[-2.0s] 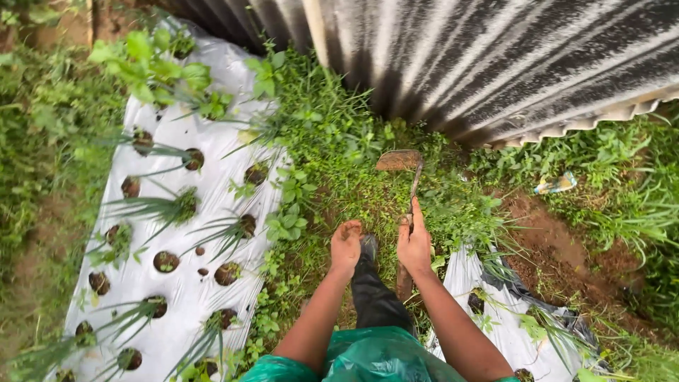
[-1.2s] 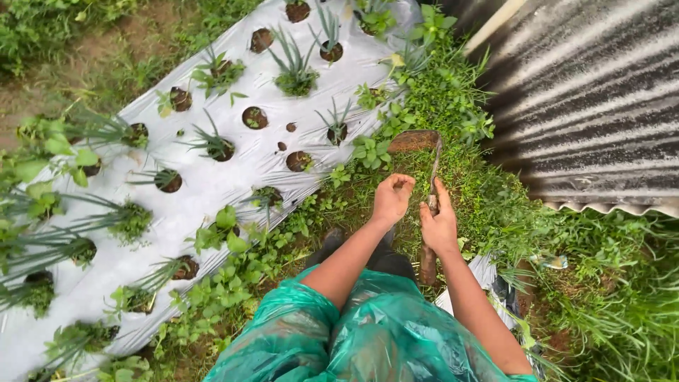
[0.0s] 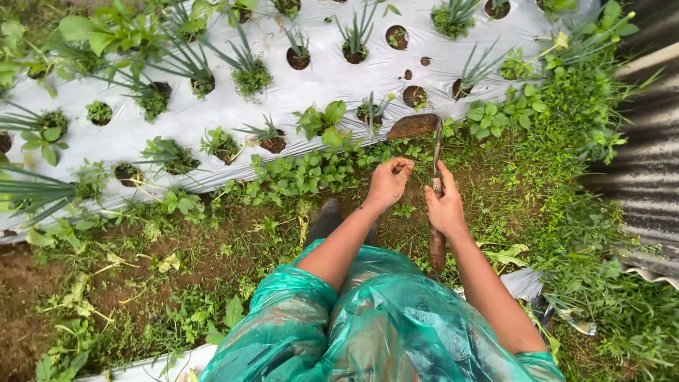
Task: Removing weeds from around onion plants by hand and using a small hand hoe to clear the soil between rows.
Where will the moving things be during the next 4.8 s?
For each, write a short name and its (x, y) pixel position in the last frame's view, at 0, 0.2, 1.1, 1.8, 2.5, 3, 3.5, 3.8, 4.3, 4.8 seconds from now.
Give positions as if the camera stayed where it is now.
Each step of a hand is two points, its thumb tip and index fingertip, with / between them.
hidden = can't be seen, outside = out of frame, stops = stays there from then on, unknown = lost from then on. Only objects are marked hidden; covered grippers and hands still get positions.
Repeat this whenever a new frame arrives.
small hand hoe with wooden handle: (436, 178) (395, 177) (221, 156) (132, 187) outside outside outside outside outside outside
left hand: (408, 164)/(411, 165) (366, 167)/(367, 165) (202, 168)/(205, 165) (125, 214)/(125, 207) outside outside outside outside outside outside
right hand: (429, 189)/(441, 163) (388, 187)/(398, 161) (220, 169)/(222, 143) (133, 199)/(129, 176) outside outside outside outside outside outside

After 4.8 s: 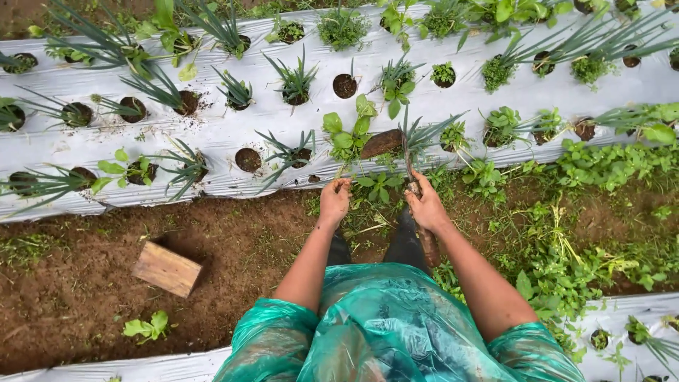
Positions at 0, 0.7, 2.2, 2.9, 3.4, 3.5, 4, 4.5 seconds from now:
small hand hoe with wooden handle: (413, 184) (401, 238) (349, 256) (337, 259) (325, 249) (326, 247) (335, 241) (337, 240)
left hand: (346, 181)/(350, 181) (344, 212)/(347, 214) (300, 228)/(301, 229) (296, 236)/(296, 237) (293, 224)/(294, 226) (298, 221)/(299, 223) (322, 209)/(323, 210) (329, 212)/(331, 208)
right hand: (409, 194)/(413, 174) (394, 246)/(404, 229) (344, 257)/(355, 250) (332, 260)/(342, 255) (321, 250)/(331, 248) (322, 248)/(332, 246) (332, 240)/(339, 241) (334, 238)/(342, 240)

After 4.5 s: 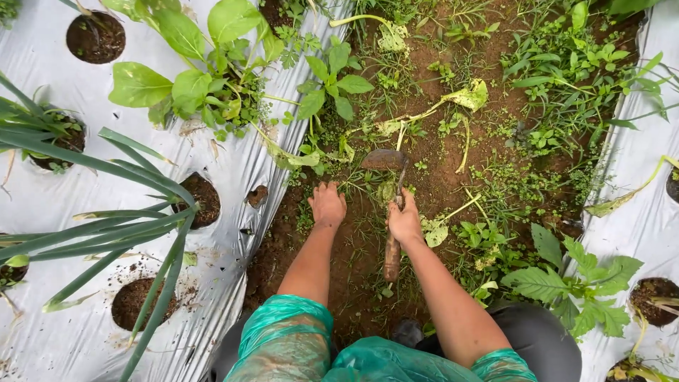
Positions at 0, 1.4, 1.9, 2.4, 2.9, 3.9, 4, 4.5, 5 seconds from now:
small hand hoe with wooden handle: (399, 201) (392, 206) (386, 200) (370, 211) (372, 211) (387, 197) (370, 213) (386, 203) (393, 196)
left hand: (341, 195)/(336, 187) (340, 193)/(335, 185) (338, 196)/(339, 201) (338, 197)/(340, 201) stops
right hand: (394, 203)/(402, 193) (387, 209)/(395, 196) (382, 204)/(390, 188) (367, 215)/(370, 197) (369, 217)/(374, 197) (384, 200)/(396, 180) (367, 218)/(370, 202) (382, 205)/(392, 185) (390, 199)/(402, 180)

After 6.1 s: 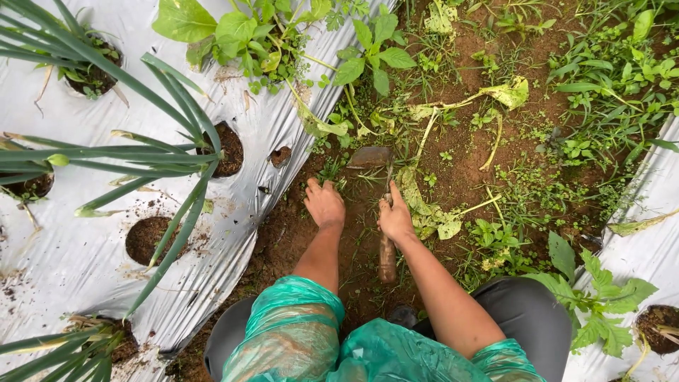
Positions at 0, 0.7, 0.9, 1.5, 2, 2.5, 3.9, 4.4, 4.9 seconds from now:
small hand hoe with wooden handle: (387, 198) (368, 197) (365, 199) (381, 185) (382, 187) (369, 197) (393, 195) (404, 189) (394, 191)
tuft of grassy weeds: (331, 173) (331, 173) (331, 173) (333, 182) (333, 183) (331, 187) (351, 175) (355, 177) (356, 179)
left hand: (332, 192)/(330, 187) (329, 188)/(326, 168) (328, 186)/(329, 178) (332, 194)/(330, 190) (334, 194)/(330, 193) (332, 196)/(330, 194) (354, 185)/(351, 169) (352, 184)/(354, 179) (352, 186)/(352, 182)
right hand: (385, 202)/(391, 185) (367, 200)/(375, 184) (362, 204)/(370, 188) (380, 190)/(387, 171) (381, 192)/(388, 170) (367, 201)/(370, 181) (389, 199)/(396, 181) (401, 193)/(414, 176) (392, 195)/(404, 177)

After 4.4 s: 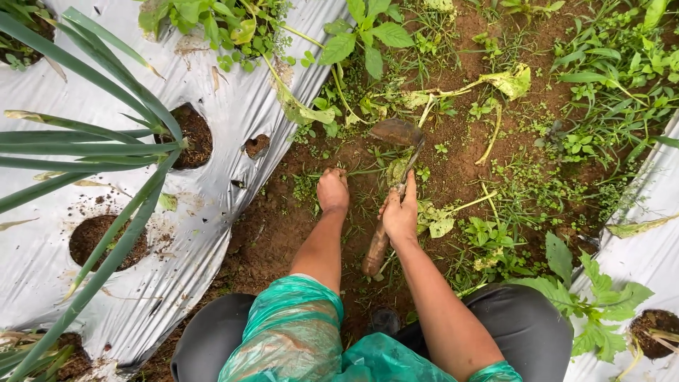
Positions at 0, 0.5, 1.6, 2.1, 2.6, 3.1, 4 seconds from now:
small hand hoe with wooden handle: (399, 189) (389, 191) (371, 200) (353, 202) (345, 210) (342, 216) (360, 195)
tuft of grassy weeds: (345, 173) (345, 175) (321, 192) (319, 186) (315, 188) (317, 194) (318, 200)
left hand: (341, 179)/(343, 173) (341, 181)/(341, 176) (316, 194)/(303, 184) (317, 192)/(309, 183) (313, 195)/(310, 188) (315, 202)/(310, 195) (314, 206)/(310, 197)
right hand: (397, 193)/(410, 175) (387, 196)/(399, 175) (368, 206)/(375, 185) (351, 211)/(354, 186) (343, 217)/(344, 192) (340, 225)/(340, 198) (355, 203)/(366, 173)

